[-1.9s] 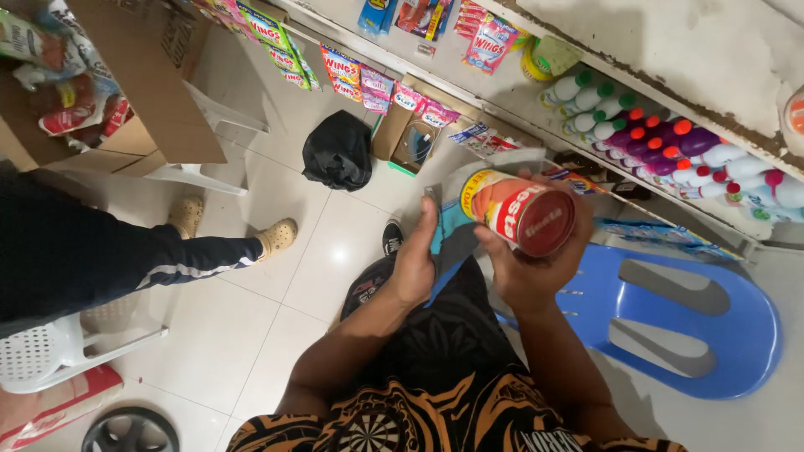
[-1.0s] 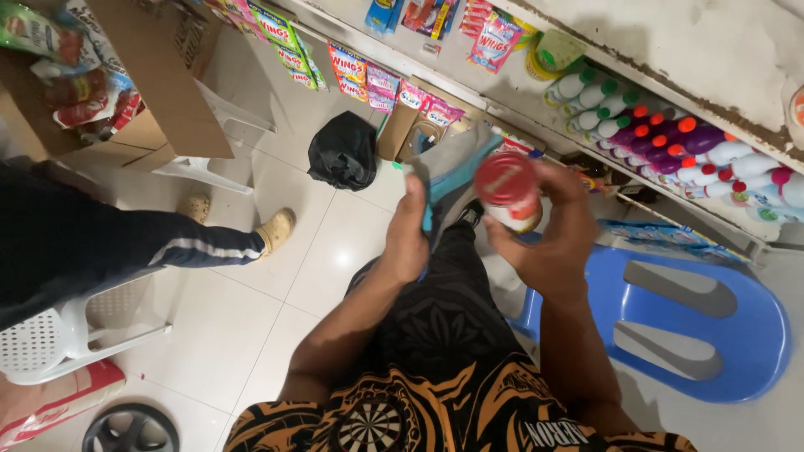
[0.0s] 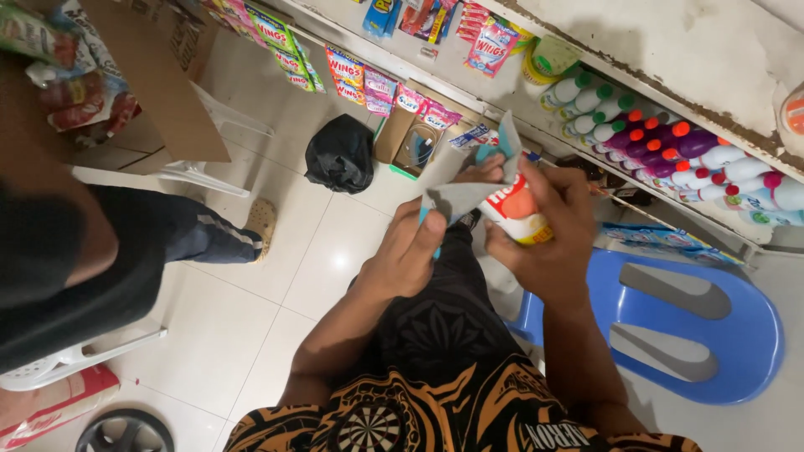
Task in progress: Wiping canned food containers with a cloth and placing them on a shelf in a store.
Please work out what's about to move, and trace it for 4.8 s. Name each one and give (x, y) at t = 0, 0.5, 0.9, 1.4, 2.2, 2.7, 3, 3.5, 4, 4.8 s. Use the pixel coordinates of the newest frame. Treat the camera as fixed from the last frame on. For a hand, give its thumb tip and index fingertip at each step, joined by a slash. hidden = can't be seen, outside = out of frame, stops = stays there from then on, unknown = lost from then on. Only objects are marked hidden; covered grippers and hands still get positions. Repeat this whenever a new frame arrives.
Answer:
red Fiesta meat loaf can: (516, 208) (505, 213) (526, 186) (534, 167) (484, 188) (489, 197) (495, 186) (504, 180) (503, 182) (485, 172)
grey and teal cloth: (467, 188) (459, 182) (451, 166) (477, 194) (445, 202) (451, 196) (455, 188) (461, 194) (457, 201) (443, 181)
left hand: (442, 234)/(454, 216) (444, 218)/(456, 216) (418, 213)/(411, 174) (465, 211)/(494, 189) (439, 192)/(483, 194) (452, 199)/(469, 183) (452, 211)/(473, 191) (469, 197)/(489, 169) (466, 228)/(467, 190) (439, 192)/(465, 172)
right hand: (488, 221)/(520, 166) (479, 219)/(508, 175) (490, 205)/(552, 161) (502, 190)/(570, 138) (499, 200)/(505, 157) (491, 217)/(513, 169) (459, 221)/(517, 164) (466, 206)/(520, 147) (525, 188)/(516, 156) (459, 212)/(511, 153)

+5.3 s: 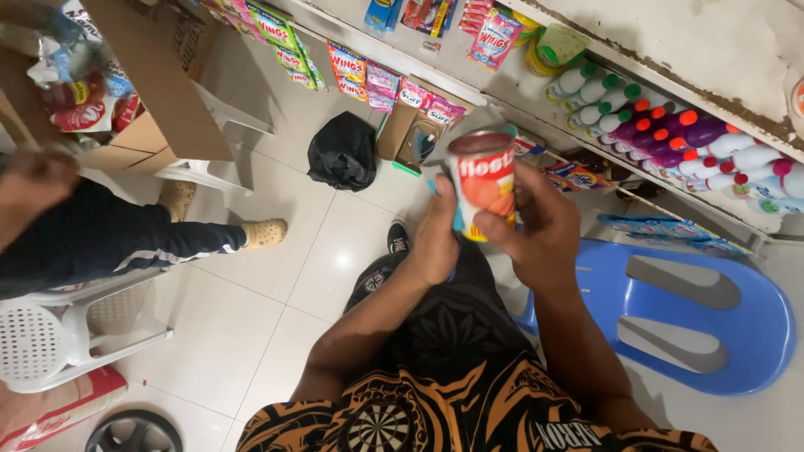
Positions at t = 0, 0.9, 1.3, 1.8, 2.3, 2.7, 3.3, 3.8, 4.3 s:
red Fiesta meat loaf can: (484, 182) (534, 174) (526, 185) (529, 195) (548, 173) (636, 121) (478, 189) (516, 187) (514, 195)
grey and teal cloth: (446, 169) (476, 200) (471, 199) (470, 193) (475, 195) (499, 201) (459, 144) (474, 164) (473, 166)
left hand: (446, 184)/(474, 162) (463, 170)/(495, 163) (435, 159)/(475, 162) (440, 165)/(481, 165) (432, 169)/(479, 167) (461, 182)/(477, 178) (433, 172)/(455, 151) (456, 182)/(506, 160) (454, 187)/(488, 169)
right hand: (465, 222)/(497, 164) (482, 202)/(568, 165) (486, 191)/(590, 169) (483, 195)/(585, 180) (510, 193)/(599, 157) (586, 133)/(684, 116) (456, 219)/(488, 166) (487, 196)/(523, 148) (486, 213)/(519, 161)

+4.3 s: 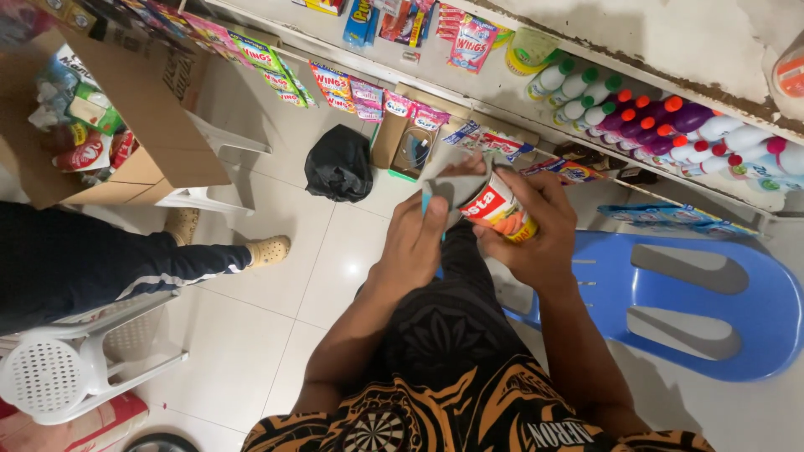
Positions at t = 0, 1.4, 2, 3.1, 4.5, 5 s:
red Fiesta meat loaf can: (499, 207) (487, 205) (478, 182) (508, 154) outside outside
grey and teal cloth: (455, 182) (446, 189) (430, 177) (449, 197) (413, 197) (408, 193)
left hand: (436, 205)/(471, 184) (431, 216)/(477, 176) (426, 198)/(446, 183) (416, 218)/(447, 209) (376, 192)/(404, 187) (370, 191)/(400, 189)
right hand: (473, 226)/(500, 174) (461, 215)/(489, 168) (459, 211)/(496, 164) (480, 187)/(525, 140) outside outside

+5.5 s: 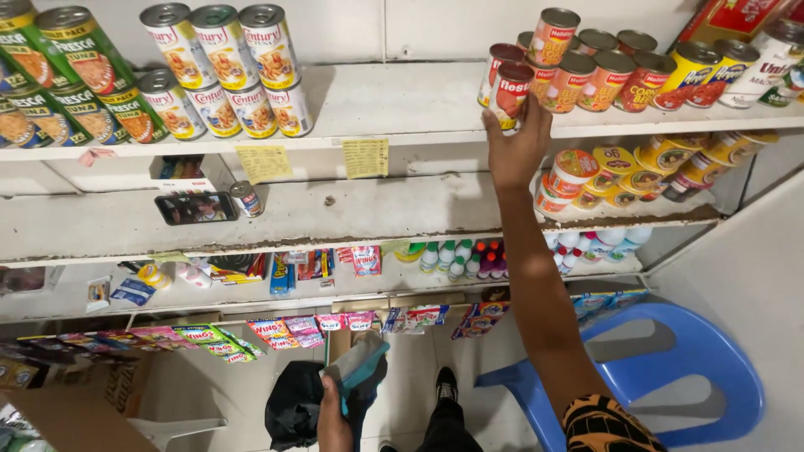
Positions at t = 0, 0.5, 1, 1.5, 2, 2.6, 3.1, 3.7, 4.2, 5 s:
red Fiesta meat loaf can: (509, 95) (506, 97) (508, 94) (504, 97) (498, 98) (501, 97) (496, 93) (489, 96) hidden hidden
grey and teal cloth: (359, 369) (361, 374) (361, 377) (360, 384) (359, 387) (358, 382) (358, 379) (355, 375) (325, 403) outside
left hand: (324, 384)/(345, 377) (328, 387)/(355, 379) (328, 392)/(349, 387) (326, 396)/(352, 384) (324, 400)/(350, 390) (323, 395)/(350, 386) (324, 393)/(347, 385) (319, 366)/(330, 369) (277, 420)/(298, 409) outside
right hand: (486, 114)/(525, 93) (487, 118)/(521, 100) (489, 115)/(520, 98) (483, 117)/(514, 103) (478, 118)/(507, 105) (482, 116)/(512, 105) (476, 116)/(513, 103) (414, 271)/(446, 250) (332, 376)/(333, 339) outside

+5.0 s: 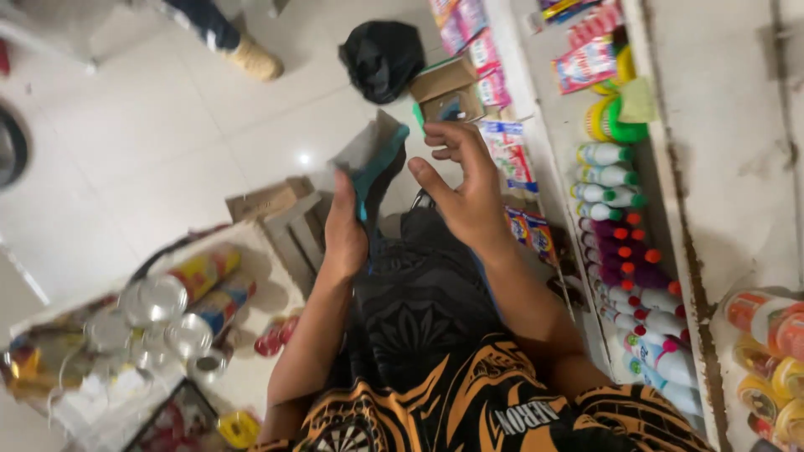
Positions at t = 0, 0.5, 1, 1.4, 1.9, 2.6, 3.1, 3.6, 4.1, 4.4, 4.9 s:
red Fiesta meat loaf can: (290, 330) (290, 330) (290, 330) (290, 330) (282, 290) (361, 190) (475, 214) (479, 218) (488, 241) (454, 242) (459, 243)
grey and teal cloth: (374, 163) (154, 267) (84, 371) (106, 414) (95, 413) (41, 297) (319, 219) (416, 229) (415, 249) (394, 222) (376, 216)
left hand: (352, 151)/(364, 143) (88, 276)/(144, 251) (40, 399)/(94, 346) (76, 445)/(115, 396) (61, 436)/(115, 395) (34, 352)/(61, 251) (285, 293)/(352, 184) (403, 316)/(453, 184) (371, 322)/(440, 222) (348, 279)/(428, 200) (340, 273)/(411, 190)
right hand: (411, 161)/(426, 123) (165, 246)/(162, 211) (72, 368)/(51, 350) (105, 372)/(102, 372) (177, 363)/(150, 356) (142, 287)/(186, 215) (349, 283)/(438, 214) (422, 290)/(506, 231) (411, 293)/(521, 262) (359, 295)/(460, 248) (356, 289)/(453, 240)

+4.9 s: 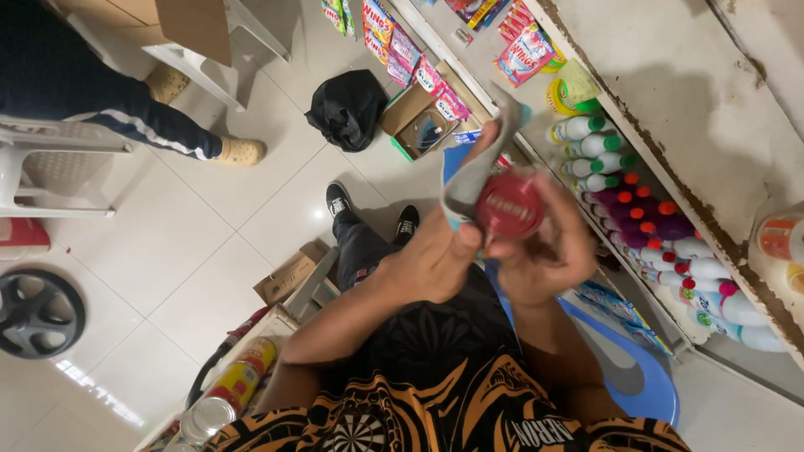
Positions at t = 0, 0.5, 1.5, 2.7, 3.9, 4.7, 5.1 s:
red Fiesta meat loaf can: (510, 207) (516, 202) (549, 212) (547, 213) (545, 217) (549, 216) (551, 217)
grey and teal cloth: (479, 169) (492, 195) (526, 180) (526, 181) (535, 175) (535, 187) (531, 188)
left hand: (472, 230)/(495, 136) (487, 253)/(506, 156) (496, 233)/(523, 163) (501, 228)/(528, 169) (505, 243)/(523, 169) (532, 240)/(548, 164) (529, 240)/(542, 174)
right hand: (481, 247)/(539, 172) (484, 235)/(549, 166) (511, 217)/(566, 180) (508, 217)/(563, 181) (518, 221)/(560, 183) (523, 215)/(569, 180) (532, 220)/(570, 183)

